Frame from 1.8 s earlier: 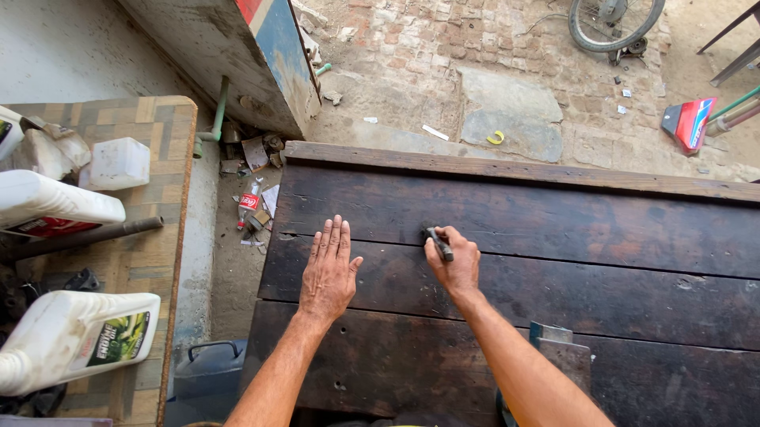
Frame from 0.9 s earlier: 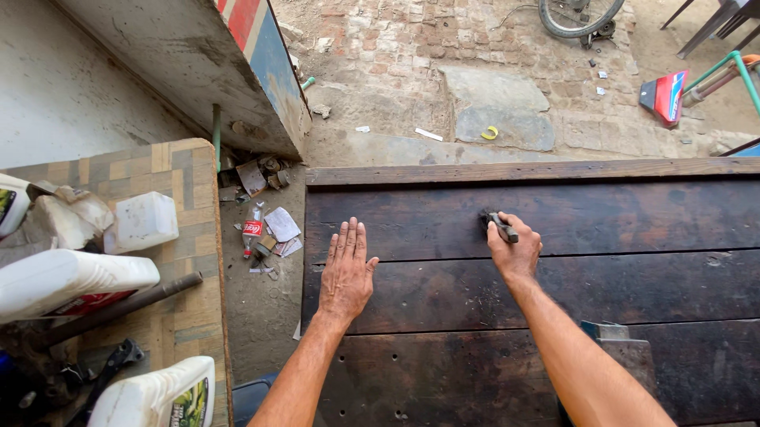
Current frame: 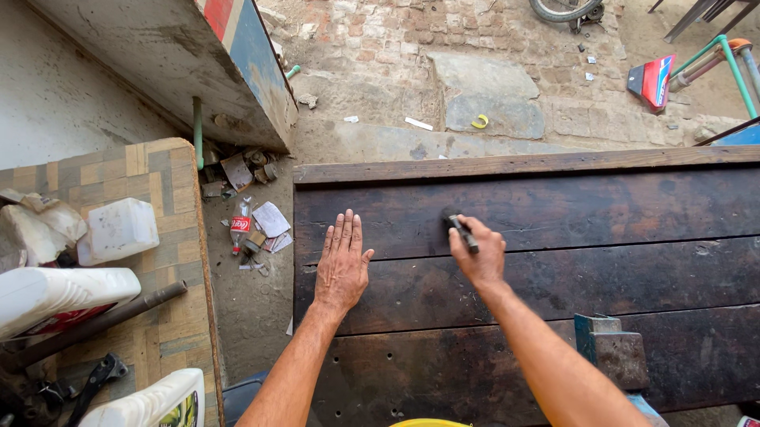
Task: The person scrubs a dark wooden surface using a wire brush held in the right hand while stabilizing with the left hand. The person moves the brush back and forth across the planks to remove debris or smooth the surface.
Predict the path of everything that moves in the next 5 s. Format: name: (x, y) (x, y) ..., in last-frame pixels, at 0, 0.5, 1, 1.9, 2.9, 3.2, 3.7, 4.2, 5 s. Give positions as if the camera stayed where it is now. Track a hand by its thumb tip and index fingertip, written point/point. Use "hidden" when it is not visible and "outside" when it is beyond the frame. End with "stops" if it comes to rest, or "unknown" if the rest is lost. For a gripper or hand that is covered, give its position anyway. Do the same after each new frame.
black-handled brush: (461, 231) (415, 243) (451, 220) (466, 211) (458, 193) (408, 200) (464, 199) (381, 200) (387, 217)
right hand: (457, 228)/(463, 216) (409, 241)/(412, 228) (444, 218)/(449, 207) (460, 205)/(462, 200) (454, 187)/(460, 183) (403, 195)/(406, 187) (459, 192)/(463, 187) (375, 196)/(380, 185) (380, 215)/(381, 202)

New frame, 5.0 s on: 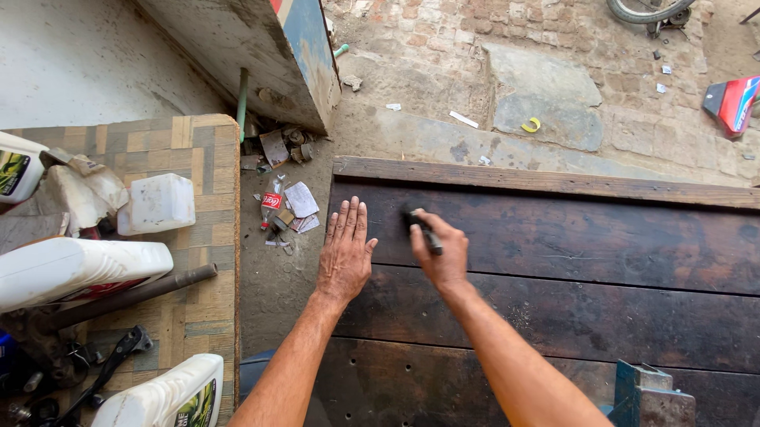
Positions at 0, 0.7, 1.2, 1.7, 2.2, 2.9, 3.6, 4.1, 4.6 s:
black-handled brush: (422, 230) (428, 210) (386, 200) (407, 218) (455, 233) (454, 261) (443, 279) (434, 259) (388, 256)
left hand: (374, 240)/(361, 206) (356, 239)/(341, 207) (351, 236)/(335, 204) (349, 243)/(333, 211) (349, 263)/(331, 229) (360, 315)/(335, 282) (357, 310)/(336, 274) (342, 273)/(324, 238) (336, 265)/(321, 230)
right hand: (415, 227)/(417, 213) (424, 202)/(429, 202) (381, 196)/(385, 190) (400, 214)/(405, 205) (447, 232)/(455, 215) (447, 263)/(452, 244) (435, 278)/(442, 261) (426, 255)/(434, 239) (380, 253)/(387, 239)

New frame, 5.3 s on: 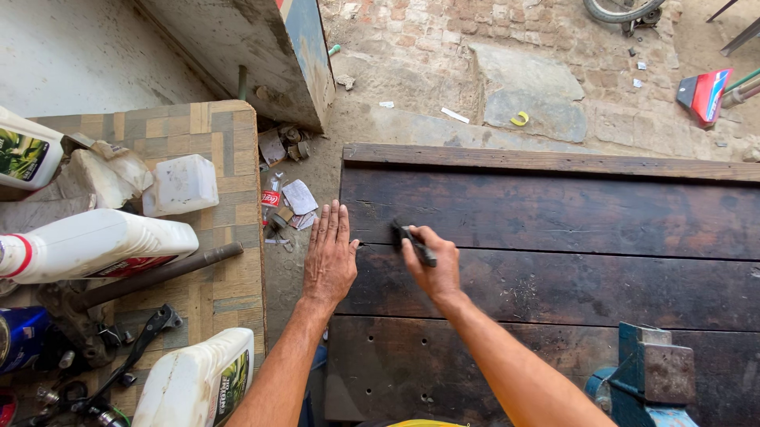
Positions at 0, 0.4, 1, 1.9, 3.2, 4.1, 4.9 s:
black-handled brush: (413, 243) (399, 226) (370, 235) (427, 196) (386, 172) (367, 190) (397, 165)
left hand: (355, 241)/(342, 210) (345, 243)/(329, 209) (339, 239)/(324, 208) (339, 227)/(325, 196) (321, 226)/(301, 197) (324, 230)/(304, 200) (326, 227)/(308, 198)
right hand: (408, 241)/(411, 230) (393, 222)/(397, 212) (369, 234)/(371, 221) (424, 191)/(427, 183) (382, 167)/(387, 161) (362, 191)/(363, 177) (393, 165)/(396, 154)

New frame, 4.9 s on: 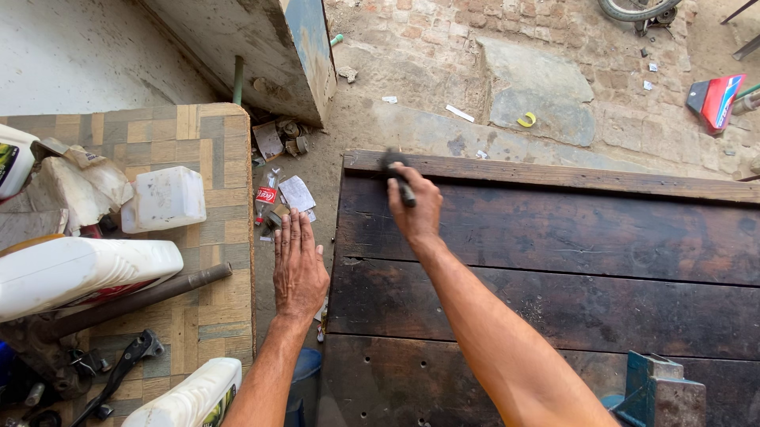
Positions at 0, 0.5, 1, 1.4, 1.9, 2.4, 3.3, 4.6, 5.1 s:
black-handled brush: (399, 179) (491, 174) (447, 187) (543, 210) (462, 208) (408, 194) (362, 193) (374, 261) (419, 254)
left hand: (319, 246)/(301, 215) (335, 238)/(318, 206) (365, 228)/(357, 194) (365, 228)/(356, 194) (357, 233)/(345, 199) (342, 231)/(327, 199) (329, 234)/(312, 202) (314, 277)/(297, 243) (311, 301)/(296, 267)
right hand: (395, 179)/(399, 167) (486, 168)/(493, 157) (441, 187)/(444, 169) (542, 199)/(551, 196) (458, 198)/(462, 194) (405, 197)/(409, 186) (360, 201)/(358, 181) (370, 263)/(366, 244) (416, 256)/(420, 237)

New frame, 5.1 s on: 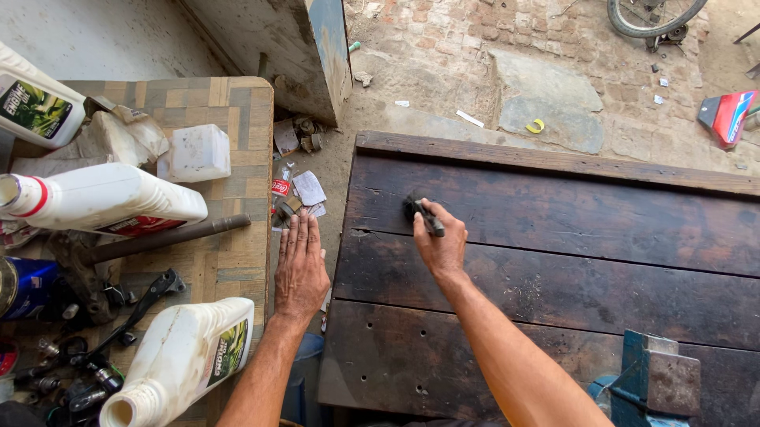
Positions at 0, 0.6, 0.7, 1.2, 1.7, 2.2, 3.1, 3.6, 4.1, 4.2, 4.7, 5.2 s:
black-handled brush: (423, 215) (416, 227) (430, 225) (385, 244) (367, 260) (491, 248) (571, 259) (560, 272) (554, 301) (552, 303) (688, 302) (593, 300)
left hand: (323, 251)/(310, 218) (324, 263)/(312, 229) (324, 264)/(312, 230) (330, 264)/(320, 229) (336, 262)/(329, 228) (370, 253)/(368, 218) (438, 265)/(440, 231) (466, 283)/(471, 250) (498, 292)/(506, 259) (498, 292)/(506, 259) (499, 298)/(507, 265) (531, 300)/(544, 268)
right hand: (420, 216)/(424, 200) (410, 226)/(414, 212) (425, 224)/(430, 211) (379, 245)/(380, 229) (363, 262)/(362, 245) (486, 242)/(492, 229) (565, 258)/(573, 243) (550, 271)/(552, 255) (549, 301)/(547, 283) (547, 304)/(548, 284) (684, 301)/(695, 288) (592, 306)/(587, 289)

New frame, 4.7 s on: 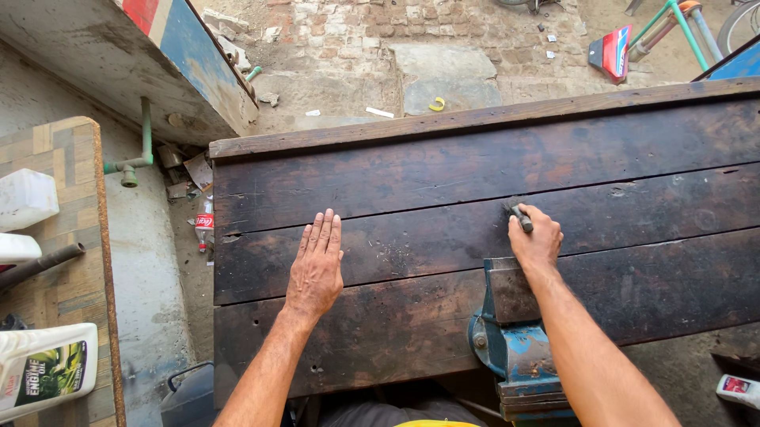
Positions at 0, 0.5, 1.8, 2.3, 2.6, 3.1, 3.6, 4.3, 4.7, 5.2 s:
black-handled brush: (518, 215) (441, 235) (412, 243) (381, 255) (408, 232) (344, 273) (360, 269) (411, 271) (339, 305) (444, 287)
left hand: (339, 252)/(336, 220) (368, 246)/(370, 214) (351, 263)/(351, 230) (339, 269)/(338, 237) (326, 277)/(321, 244) (309, 297)/(299, 262) (292, 318)/(269, 285) (305, 323)/(291, 287) (293, 333)/(277, 296) (286, 346)/(272, 311)
right hand: (513, 214)/(521, 200) (438, 240)/(437, 227) (405, 246)/(406, 229) (373, 254)/(373, 241) (402, 236)/(404, 221) (344, 276)/(342, 259) (350, 273)/(352, 254) (402, 271)/(410, 254) (329, 310)/(331, 289) (435, 287)/(444, 269)

